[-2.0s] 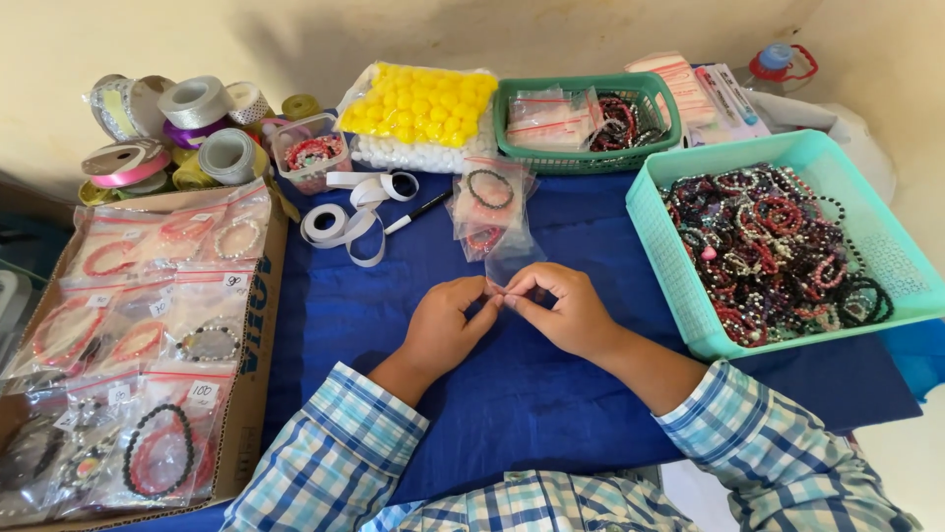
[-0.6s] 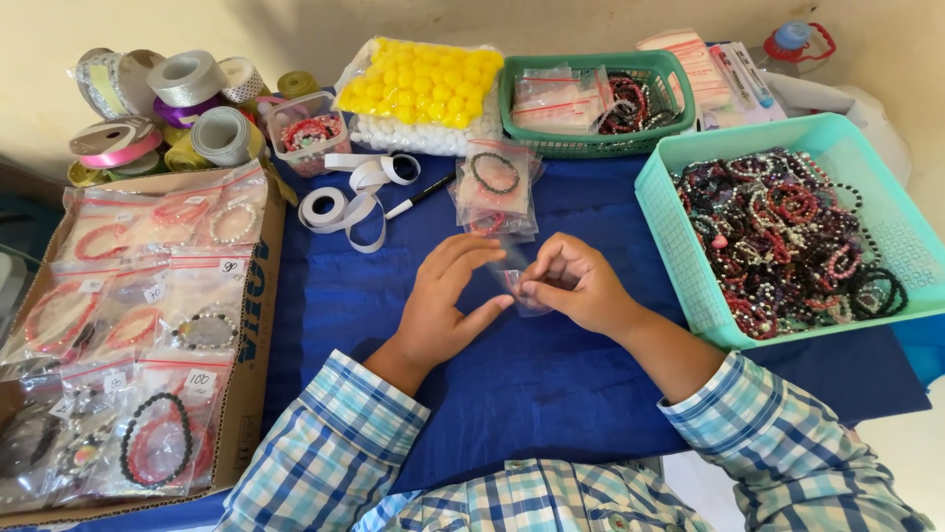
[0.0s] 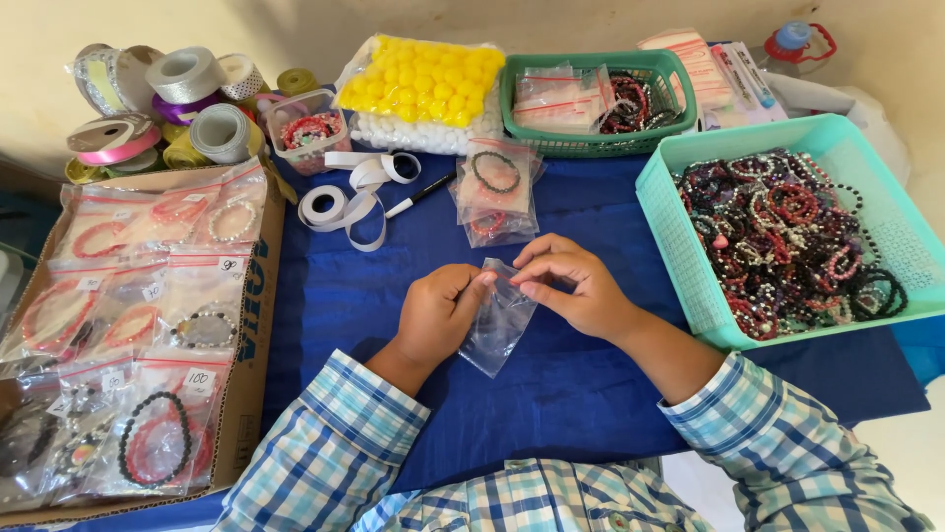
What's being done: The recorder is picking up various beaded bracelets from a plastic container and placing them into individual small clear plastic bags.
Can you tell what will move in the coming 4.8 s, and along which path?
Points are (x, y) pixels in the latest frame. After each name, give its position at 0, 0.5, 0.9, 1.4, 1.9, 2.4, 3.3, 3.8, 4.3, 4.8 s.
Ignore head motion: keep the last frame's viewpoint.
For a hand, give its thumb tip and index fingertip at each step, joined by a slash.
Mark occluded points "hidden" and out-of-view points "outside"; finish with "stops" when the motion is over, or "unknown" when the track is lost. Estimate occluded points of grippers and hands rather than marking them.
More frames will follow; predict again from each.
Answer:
small clear zip bag: (496, 318) (496, 325) (484, 327) (493, 323) (495, 323) (499, 306) (497, 288) (495, 283) stops
left hand: (492, 276)/(488, 291) (501, 286)/(501, 278) (499, 284)/(499, 273) (499, 283)/(503, 274) (502, 283)/(504, 275) (492, 272)/(491, 253) (514, 306)/(505, 248) (513, 299)/(504, 254) (516, 293)/(502, 251) (516, 291)/(501, 255)
right hand: (524, 289)/(516, 282) (520, 297)/(508, 280) (512, 316)/(497, 272) (520, 289)/(513, 285) (519, 287)/(513, 285) (531, 272)/(524, 271) (511, 308)/(500, 278) (520, 303)/(522, 291) (659, 256)/(669, 230) (919, 225)/(906, 217)

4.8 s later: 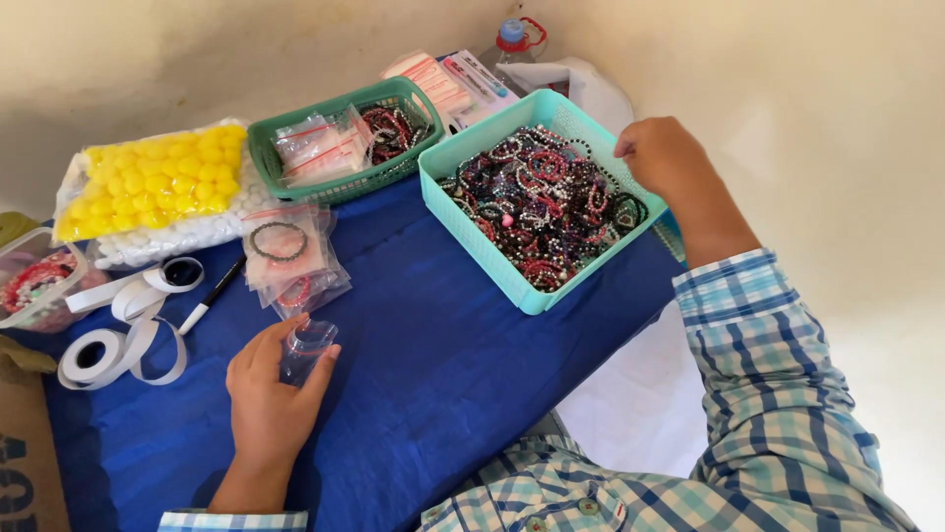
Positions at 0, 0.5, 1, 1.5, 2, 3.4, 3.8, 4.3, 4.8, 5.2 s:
small clear zip bag: (306, 352) (304, 351) (308, 351) (306, 351) (306, 351) (298, 349) (297, 347) (315, 353) (339, 371) (342, 375)
purple beaded bracelet: hidden hidden (601, 178) (588, 159) (553, 174) (300, 346) (296, 351) (305, 349) (345, 392) (346, 394)
left hand: (335, 349)/(303, 322) (332, 348)/(302, 322) (333, 349)/(305, 323) (334, 349)/(305, 323) (332, 348)/(305, 322) (329, 357)/(282, 322) (320, 354)/(271, 318) (324, 359)/(256, 309) (309, 343)/(318, 336) (312, 347)/(319, 338)
right hand: (630, 157)/(621, 153) (625, 165)/(615, 157) (606, 192)/(602, 181) (602, 149)/(597, 154) (567, 146)/(545, 151) (322, 326)/(284, 289) (340, 332)/(320, 303) (338, 317)/(329, 310) (336, 323)/(329, 304) (333, 330)/(325, 308)

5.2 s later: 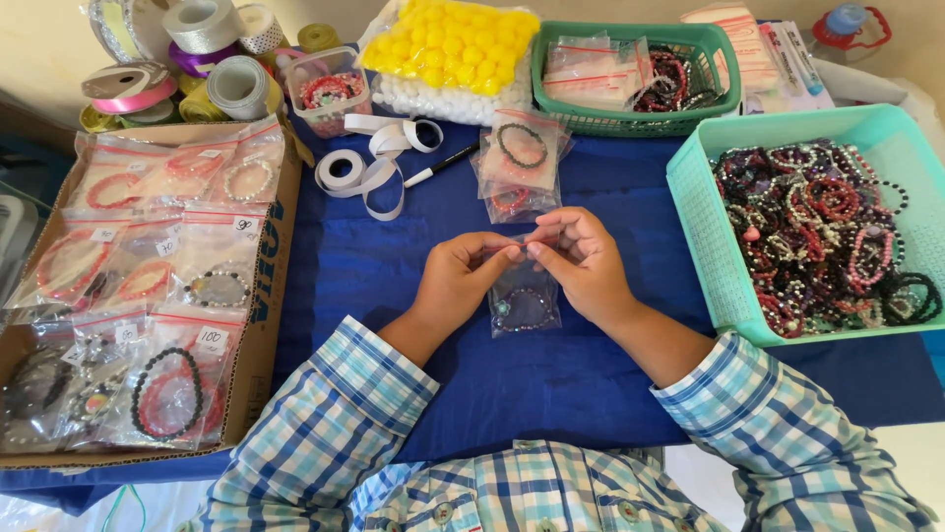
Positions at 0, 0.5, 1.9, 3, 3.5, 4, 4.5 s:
small clear zip bag: (523, 291) (523, 292) (590, 188) stops
purple beaded bracelet: (521, 309) (522, 309) (584, 211) (594, 205) stops
left hand: (512, 253)/(519, 247) (512, 254)/(521, 246) (488, 233)/(490, 204) (491, 232)/(480, 196) (476, 219)/(469, 190) stops
right hand: (536, 247)/(539, 224) (533, 251)/(539, 215) (597, 197)/(628, 163) (614, 179)/(615, 145) (606, 58)/(615, 43) (594, 83)/(583, 71) (592, 80)/(582, 77)

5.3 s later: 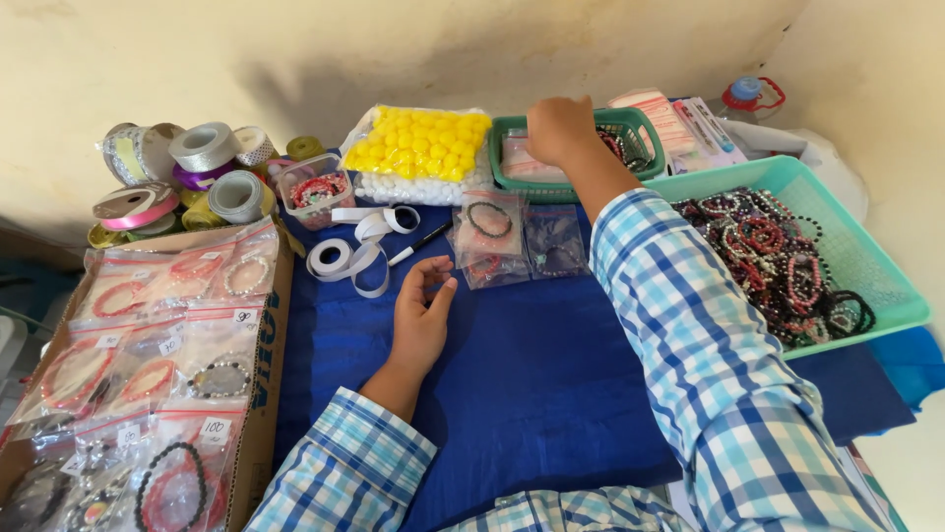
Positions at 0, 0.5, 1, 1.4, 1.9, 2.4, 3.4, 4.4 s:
small clear zip bag: hidden (481, 221) (506, 280) (502, 284) (497, 287) (501, 296) (492, 310) (483, 340)
left hand: (453, 282)/(446, 262) (460, 288)/(455, 270) (493, 319)/(490, 312) (488, 317)/(486, 315) (489, 318)/(485, 319) (488, 325)/(487, 324) (482, 307)/(480, 313) (477, 305)/(476, 307)
right hand: (540, 140)/(543, 139) (499, 221)/(510, 225) (495, 324)/(502, 316) (499, 317)/(501, 313) (499, 313)/(503, 313) (508, 299)/(511, 298) (509, 308)/(507, 303) (501, 315)/(500, 310)

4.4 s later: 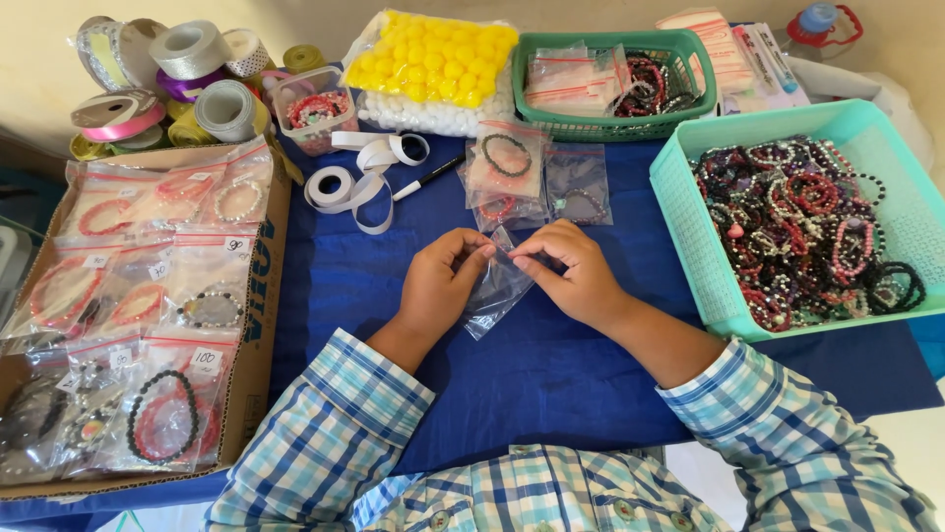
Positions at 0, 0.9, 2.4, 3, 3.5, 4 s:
pink-red beaded bracelet: hidden hidden hidden hidden (817, 195) (827, 179)
right hand: (517, 263)/(517, 257) (513, 277)/(503, 244) (822, 202)/(824, 193) (786, 227)/(797, 215) (815, 181)/(801, 189) (852, 144)/(847, 175)

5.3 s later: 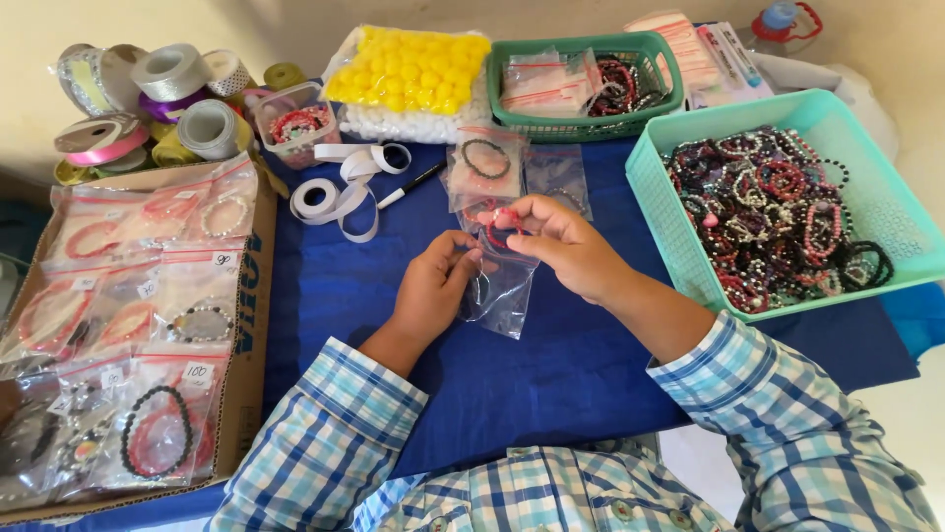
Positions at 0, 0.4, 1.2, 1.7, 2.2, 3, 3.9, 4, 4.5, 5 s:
small clear zip bag: (499, 290) (496, 287) (490, 286) (491, 279) (501, 271) (497, 289) (499, 297) (495, 285) (560, 180) (553, 190)
pink-red beaded bracelet: (503, 229) (500, 235) (491, 241) (489, 233) (493, 239) (498, 296) (501, 304) (496, 289) (557, 203) (550, 211)
left hand: (478, 252)/(481, 252) (475, 249)/(478, 248) (472, 250)/(475, 248) (459, 243)/(465, 241) (462, 245)/(467, 242) (482, 261)/(488, 254) (490, 267)/(494, 262) (479, 257)/(484, 250) (458, 244)/(457, 219) (459, 243)/(459, 222)
right hand: (513, 238)/(501, 227) (517, 239)/(507, 221) (512, 252)/(499, 245) (515, 247)/(519, 231) (528, 232)/(518, 224) (514, 248)/(508, 245) (507, 261)/(504, 260) (507, 261)/(504, 243) (570, 188)/(587, 181) (555, 206)/(553, 189)

